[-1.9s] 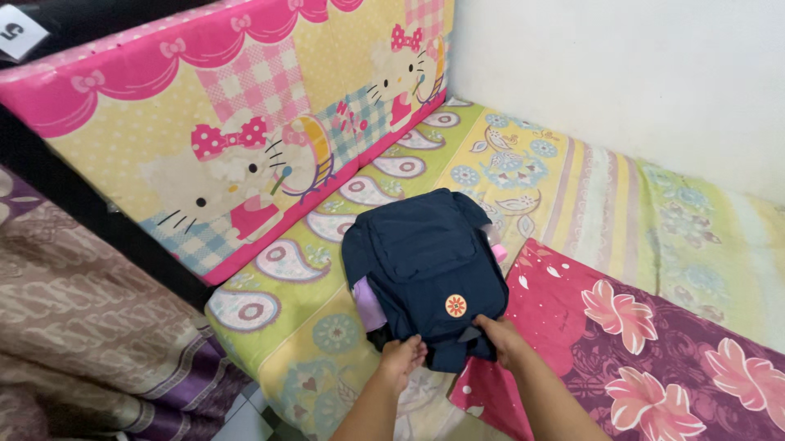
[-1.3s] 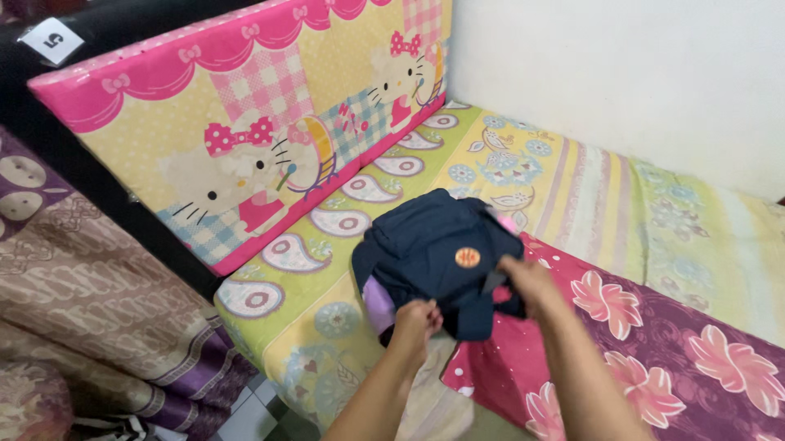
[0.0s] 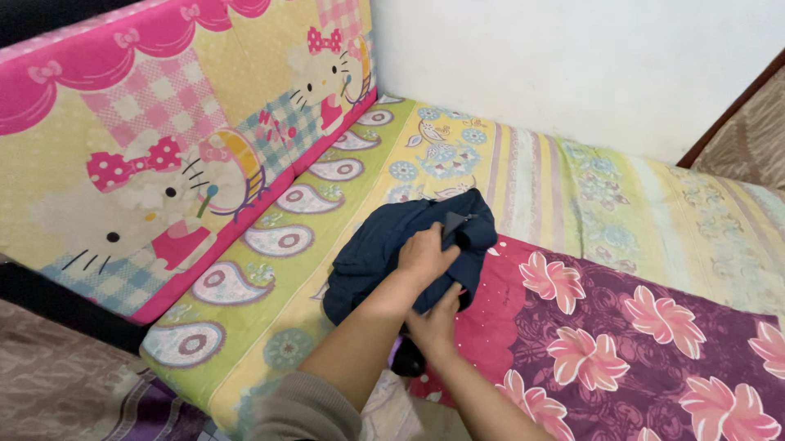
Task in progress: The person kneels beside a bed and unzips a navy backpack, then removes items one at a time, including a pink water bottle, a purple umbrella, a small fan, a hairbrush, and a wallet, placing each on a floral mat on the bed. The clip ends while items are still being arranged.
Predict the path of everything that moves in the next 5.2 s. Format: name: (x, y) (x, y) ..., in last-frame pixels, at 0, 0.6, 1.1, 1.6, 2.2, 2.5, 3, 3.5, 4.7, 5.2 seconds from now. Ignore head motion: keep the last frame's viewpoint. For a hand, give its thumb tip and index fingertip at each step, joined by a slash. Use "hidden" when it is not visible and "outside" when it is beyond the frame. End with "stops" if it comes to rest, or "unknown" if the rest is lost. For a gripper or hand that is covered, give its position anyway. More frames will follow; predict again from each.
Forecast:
navy backpack: (405, 260) (424, 260) (426, 247) (589, 267) (606, 306) (599, 298) (593, 284) (579, 278) (600, 274) (591, 275)
purple folded umbrella: (402, 350) (428, 338) (450, 328) (696, 296) (712, 334) (701, 319) (685, 298) (672, 292) hidden (685, 289)
pink water bottle: hidden (452, 198) (378, 167) (479, 247) (499, 276) (498, 267) (496, 252) (490, 248) (506, 255) (506, 252)
left hand: (456, 250)/(442, 233) (469, 228)/(486, 221) (424, 173)/(429, 163) (530, 229)/(520, 212) (561, 264)/(537, 235) (561, 249)/(536, 226) (572, 254)/(535, 217) (564, 248)/(530, 213) (596, 251)/(595, 205) (590, 267)/(591, 231)
right hand: (400, 302)/(457, 278) (422, 294)/(454, 274) (485, 260)/(487, 248) (657, 232)/(651, 210) (716, 315)/(753, 306) (675, 302)/(703, 279) (687, 296)/(727, 277) (663, 323)/(663, 333) (652, 262)/(659, 248) (603, 267)/(628, 241)

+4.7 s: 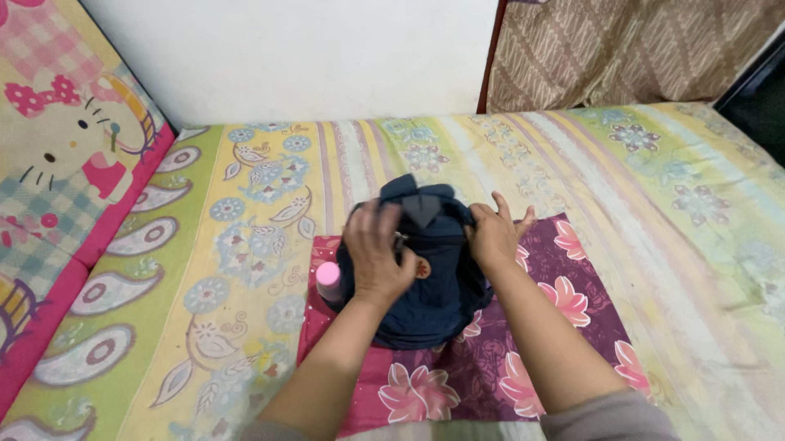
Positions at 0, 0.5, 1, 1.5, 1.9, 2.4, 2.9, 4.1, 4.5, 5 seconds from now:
left hand: (409, 246)/(387, 205) (418, 257)/(408, 221) (400, 316)/(396, 283) (402, 324)/(391, 285) (399, 340)/(384, 298) (397, 342)/(380, 297) (400, 344)/(382, 299) (403, 355)/(373, 307) (402, 349)/(374, 302) (450, 338)/(433, 289)
right hand: (468, 229)/(469, 215) (429, 252)/(440, 219) (437, 266)/(445, 237) (434, 314)/(445, 282) (436, 317)/(450, 283) (445, 321)/(461, 288) (449, 327)/(467, 292) (460, 328)/(484, 292) (483, 321)/(509, 287) (498, 247)/(520, 220)

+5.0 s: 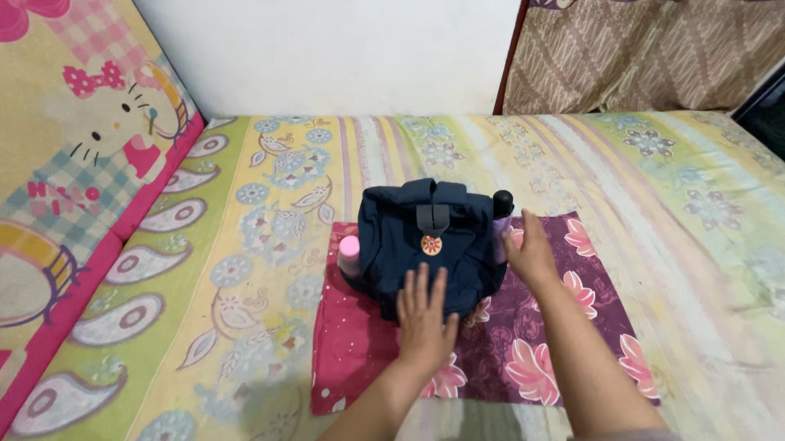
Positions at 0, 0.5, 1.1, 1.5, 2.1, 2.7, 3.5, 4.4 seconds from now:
purple folded umbrella: (500, 233) (501, 232) (546, 191) (544, 250) (526, 258) (564, 321) (590, 327) (585, 311)
left hand: (454, 316)/(439, 268) (497, 301)/(493, 255) (520, 262)/(481, 233) (530, 268)/(509, 255) (541, 290)/(515, 255) (569, 361)/(557, 312) (600, 367)/(582, 323) (581, 327)/(571, 293)
right hand: (503, 234)/(526, 209) (494, 211)/(508, 194) (576, 171)/(616, 163) (607, 276)/(614, 283) (544, 307)/(553, 277) (576, 356)/(594, 328) (614, 356)/(623, 333) (603, 321)/(623, 303)

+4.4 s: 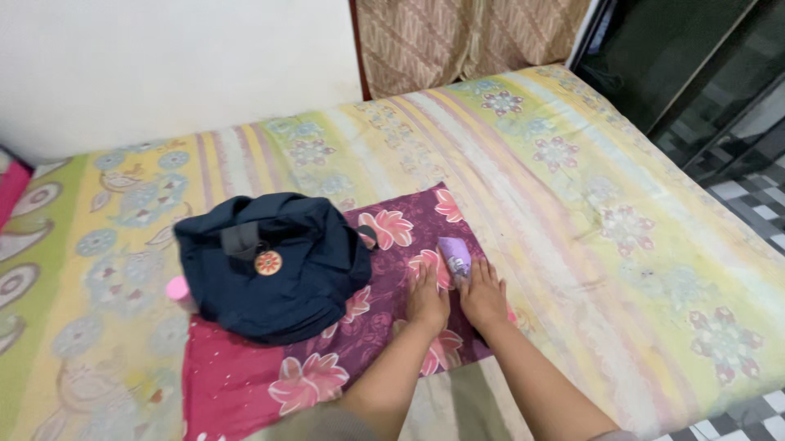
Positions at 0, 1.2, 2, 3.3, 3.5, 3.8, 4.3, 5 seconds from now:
pink water bottle: (182, 293) (182, 293) hidden (175, 300) (165, 296) (151, 291) (110, 269) (156, 244)
left hand: (444, 290)/(431, 261) (308, 266)/(283, 228) (148, 316)/(94, 283) (200, 312)/(161, 293) (197, 313)/(154, 290) (184, 305)/(145, 284) (140, 274)/(102, 280) (163, 263)/(137, 254)
right hand: (462, 279)/(477, 258) (340, 237)/(353, 204) (170, 287)/(177, 243) (171, 300)/(155, 279) (151, 294)/(135, 266) (122, 286)/(119, 246) (135, 299)/(134, 260) (171, 272)/(179, 233)

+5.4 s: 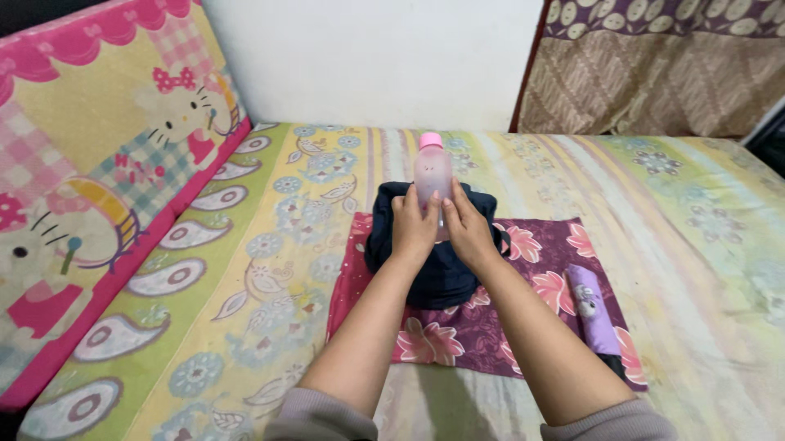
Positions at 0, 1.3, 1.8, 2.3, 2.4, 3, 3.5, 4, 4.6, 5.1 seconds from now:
navy backpack: (432, 249) (432, 249) (432, 249) (432, 249) (432, 249) (432, 249) (432, 240) (418, 243) (301, 253) (258, 261)
pink water bottle: (432, 179) (561, 253) (550, 307) (554, 310) (554, 311) (556, 309) (556, 309) (556, 309) (556, 309) hidden
left hand: (437, 195)/(414, 183) (560, 277)/(546, 250) (552, 331)/(538, 307) (557, 338)/(539, 309) (559, 338)/(540, 310) (433, 346)/(430, 360) (392, 248)/(376, 219) (376, 236)/(377, 239) (252, 262)/(258, 269) (213, 283)/(215, 287)
right hand: (447, 203)/(455, 180) (579, 278)/(587, 257) (568, 328)/(572, 308) (575, 329)/(576, 313) (575, 330)/(577, 314) (509, 296)/(518, 279) (476, 254)/(502, 249) (454, 243)/(463, 233) (340, 235)/(346, 227) (310, 249)/(323, 245)

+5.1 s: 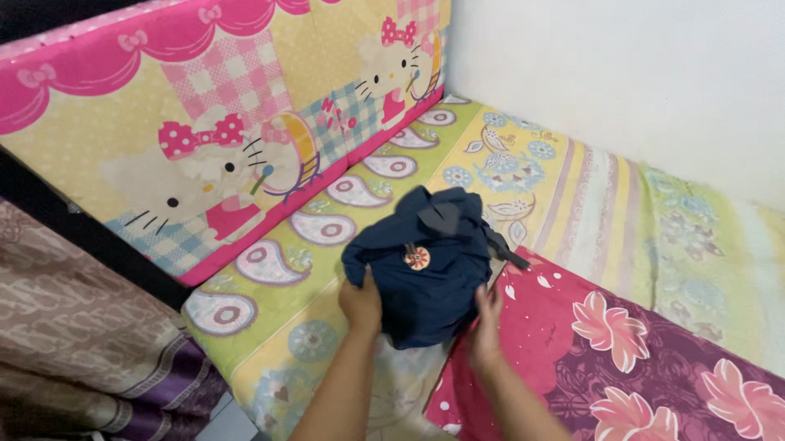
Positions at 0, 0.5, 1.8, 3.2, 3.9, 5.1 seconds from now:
navy backpack: (420, 267) (439, 259) (414, 241) (431, 286) (436, 293) (439, 274)
left hand: (369, 267)/(368, 270) (413, 286)/(402, 288) (360, 279)/(352, 263) (387, 280)/(367, 251) (403, 268)/(402, 259) (420, 210)/(411, 203)
right hand: (482, 286)/(492, 277) (461, 274)/(474, 270) (453, 222)/(475, 210) (476, 273)/(488, 249) (469, 258)/(473, 258) (445, 221)/(447, 207)

